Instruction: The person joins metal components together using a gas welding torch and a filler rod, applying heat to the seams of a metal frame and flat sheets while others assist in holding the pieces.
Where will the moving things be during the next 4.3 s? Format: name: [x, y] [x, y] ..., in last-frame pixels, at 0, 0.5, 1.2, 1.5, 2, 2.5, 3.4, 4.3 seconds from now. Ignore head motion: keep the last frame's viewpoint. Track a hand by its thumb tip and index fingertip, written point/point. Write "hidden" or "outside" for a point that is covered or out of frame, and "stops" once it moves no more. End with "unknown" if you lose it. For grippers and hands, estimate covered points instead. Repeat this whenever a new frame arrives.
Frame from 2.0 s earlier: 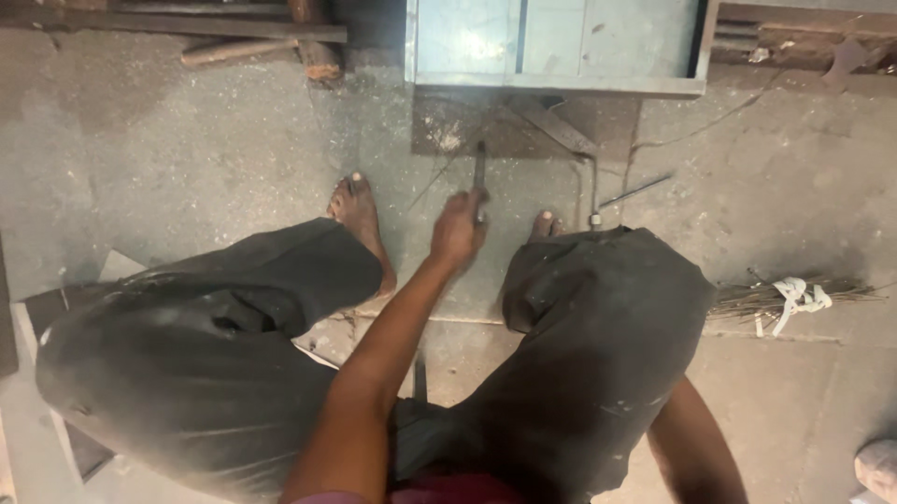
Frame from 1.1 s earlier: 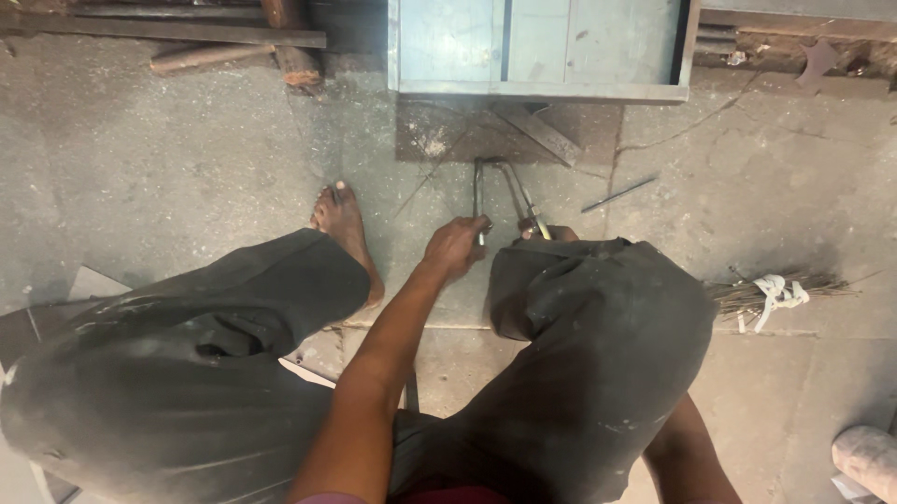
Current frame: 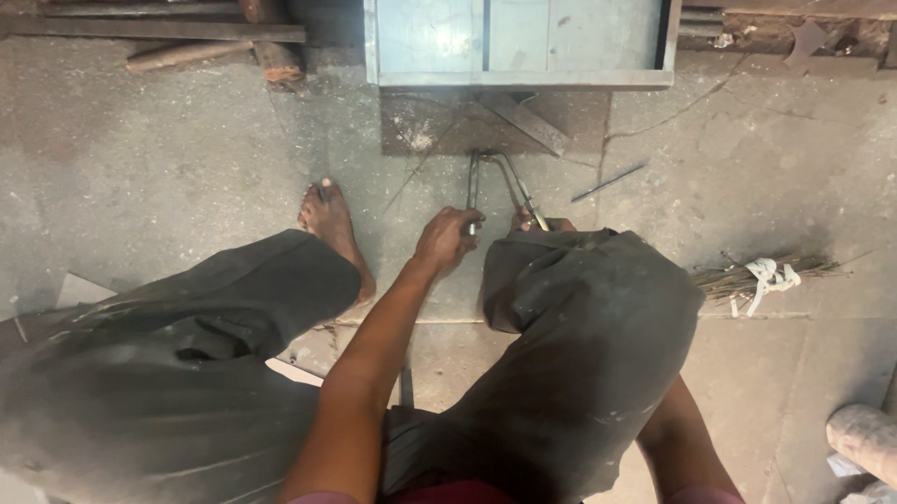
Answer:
gas welding torch: [535, 211] [542, 211] [627, 216] [650, 228] [526, 214] [536, 219] [772, 93] [590, 165]
left hand: [477, 245]/[481, 218] [487, 244]/[489, 218] [456, 250]/[470, 229] [452, 244]/[465, 228] [469, 233]/[479, 229] [466, 242]/[476, 217] [620, 159]/[629, 149] [572, 170]/[583, 176]
right hand: [545, 276]/[545, 240] [544, 274]/[551, 246] [618, 272]/[628, 263] [638, 281]/[644, 281] [578, 268]/[585, 274] [582, 270]/[589, 284] [726, 130]/[719, 153] [576, 193]/[575, 169]

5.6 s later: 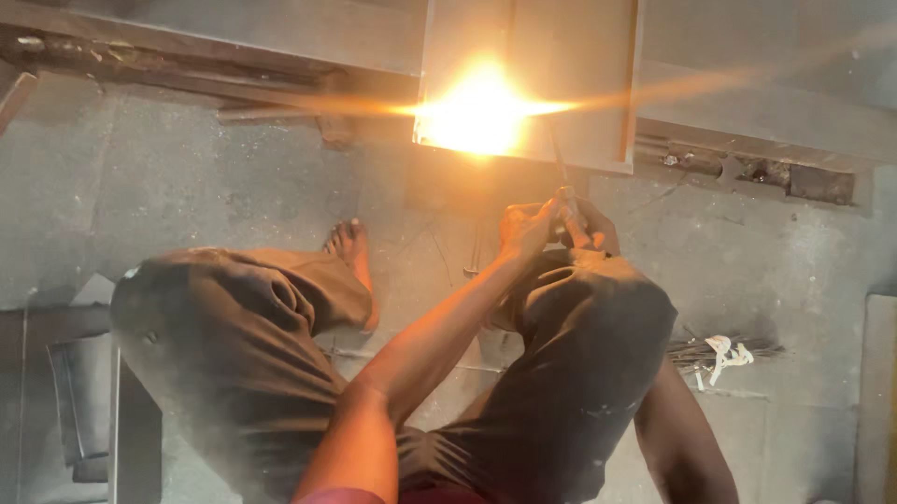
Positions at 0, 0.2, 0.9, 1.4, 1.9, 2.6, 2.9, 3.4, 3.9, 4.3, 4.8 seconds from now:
gas welding torch: [568, 199] [567, 196] [585, 191] [590, 187] [600, 189] [543, 127] [531, 146] [511, 170] [502, 173] stops
thin filler rod: [416, 234] [416, 234] [416, 234] [419, 234] [430, 215] [433, 207] [416, 190] [383, 159] [336, 114] [370, 141] [401, 138]
left hand: [555, 200]/[555, 218] [558, 202]/[554, 211] [479, 225]/[475, 239] [426, 260]/[418, 263] [418, 251]/[412, 242] [412, 217]/[417, 214] [434, 210]/[438, 207] [393, 153]/[407, 158] [364, 95]/[358, 86] [380, 113]/[379, 94] [394, 133]/[394, 115]
right hand: [567, 210]/[565, 197] [566, 209]/[567, 195] [575, 208]/[573, 210] [582, 204]/[578, 208] [587, 213]/[589, 223] [532, 151]/[537, 159] [529, 160]/[534, 168] [509, 193]/[519, 195] [502, 188]/[510, 191] stops

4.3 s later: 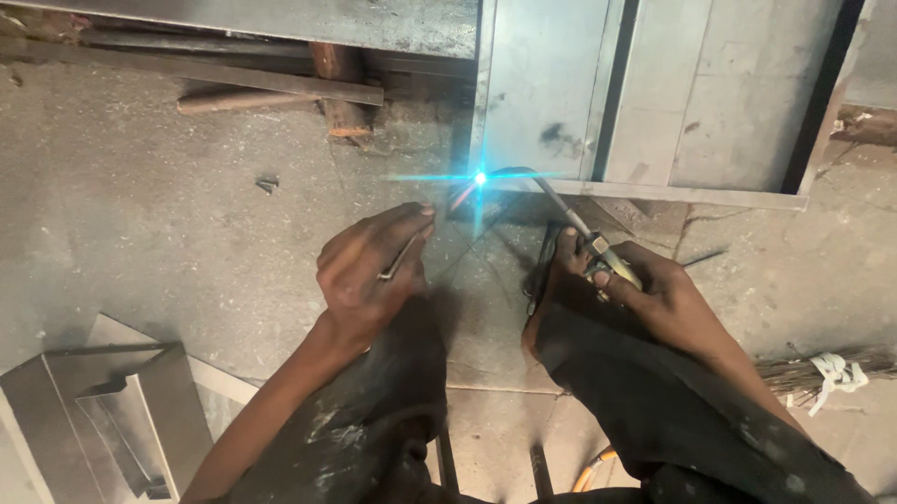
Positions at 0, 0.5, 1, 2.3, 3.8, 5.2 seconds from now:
thin filler rod: [408, 246] [457, 219] [461, 216] [466, 214] [471, 218] [472, 220]
left hand: [423, 228]/[423, 209] [447, 242]/[447, 226] [450, 241]/[451, 225] [454, 242]/[455, 229] [447, 246]/[459, 231] [454, 247]/[461, 233]

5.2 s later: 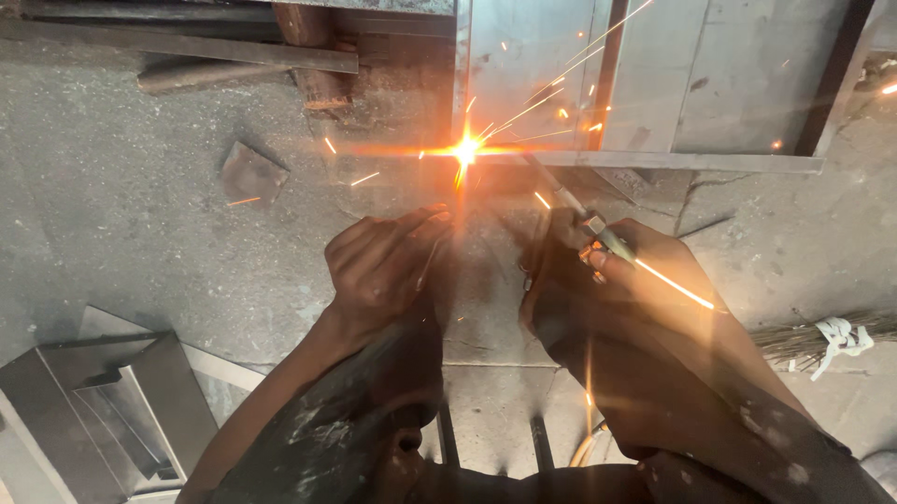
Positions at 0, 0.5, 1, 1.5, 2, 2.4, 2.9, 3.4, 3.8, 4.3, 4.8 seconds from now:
gas welding torch: [594, 224] [594, 223] [593, 223] [596, 224] [595, 226] [594, 227] [594, 227] [629, 218] [607, 215] [595, 219] [596, 218]
thin filler rod: [448, 207] [447, 206] [447, 205] [450, 208] [451, 208] [451, 208] [451, 208] [404, 254] [431, 222] [442, 204] [443, 205]
left hand: [436, 232]/[442, 218] [426, 235]/[438, 217] [430, 232]/[438, 218] [425, 233]/[437, 219] [426, 237]/[435, 226] [428, 238]/[431, 232] [426, 240]/[434, 226] [418, 238]/[422, 216] [436, 217]/[436, 206] stops
right hand: [594, 257]/[591, 253] [593, 258]/[597, 255] [593, 259]/[597, 255] [596, 259]/[596, 252] [594, 259]/[594, 256] [592, 261]/[594, 253] [592, 262]/[593, 253] [622, 256]/[616, 237] [604, 251]/[603, 244] [595, 256]/[589, 246] [595, 254]/[595, 249]

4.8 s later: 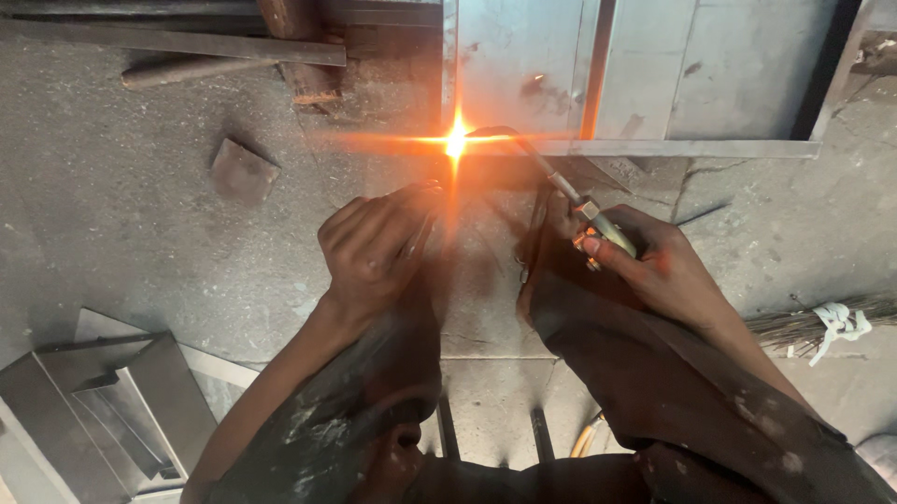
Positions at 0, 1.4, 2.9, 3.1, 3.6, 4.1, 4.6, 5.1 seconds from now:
gas welding torch: [589, 209] [798, 233] hidden hidden [756, 214] [708, 314] stops
thin filler rod: [432, 199] hidden hidden hidden hidden [672, 245] [667, 242] [669, 231]
tray-shaped sheet metal frame: [646, 74] [568, 23] hidden hidden [709, 173] stops
left hand: [429, 217]/[425, 205] outside [374, 95]/[363, 94] [411, 105]/[398, 104] [636, 177]/[633, 173] [626, 268]/[670, 265] [607, 264]/[659, 258] [595, 265]/[639, 258]
right hand: [588, 245]/[588, 239] [749, 278]/[783, 245] [87, 317]/[40, 279] [150, 290]/[113, 255] [713, 252]/[744, 216] [697, 331]/[715, 317] [690, 329]/[707, 326] [685, 327]/[703, 330]

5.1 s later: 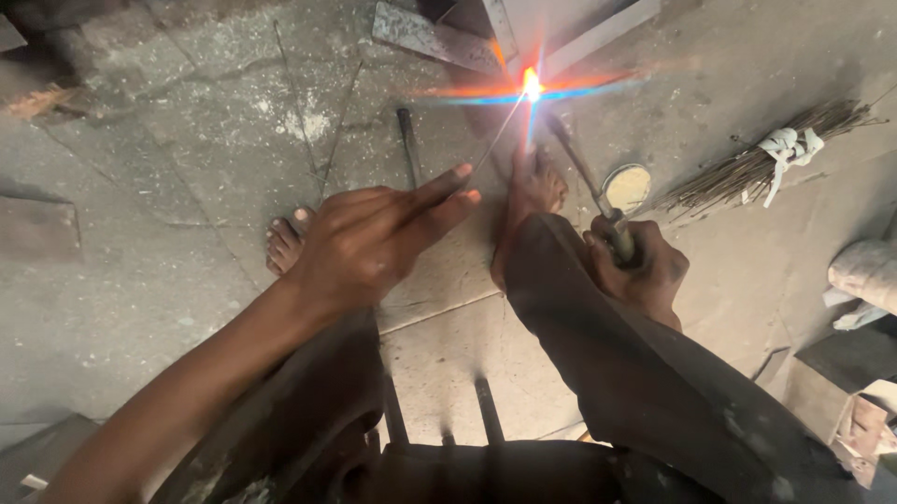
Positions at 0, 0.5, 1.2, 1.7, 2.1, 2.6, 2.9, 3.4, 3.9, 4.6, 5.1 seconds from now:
left hand: [423, 218]/[464, 194] [431, 218]/[461, 197] [435, 215]/[461, 200] [437, 214]/[461, 196] [436, 214]/[459, 199] [441, 215]/[461, 200] [446, 215]/[462, 194] [447, 215]/[469, 193] [448, 212]/[474, 188] stops

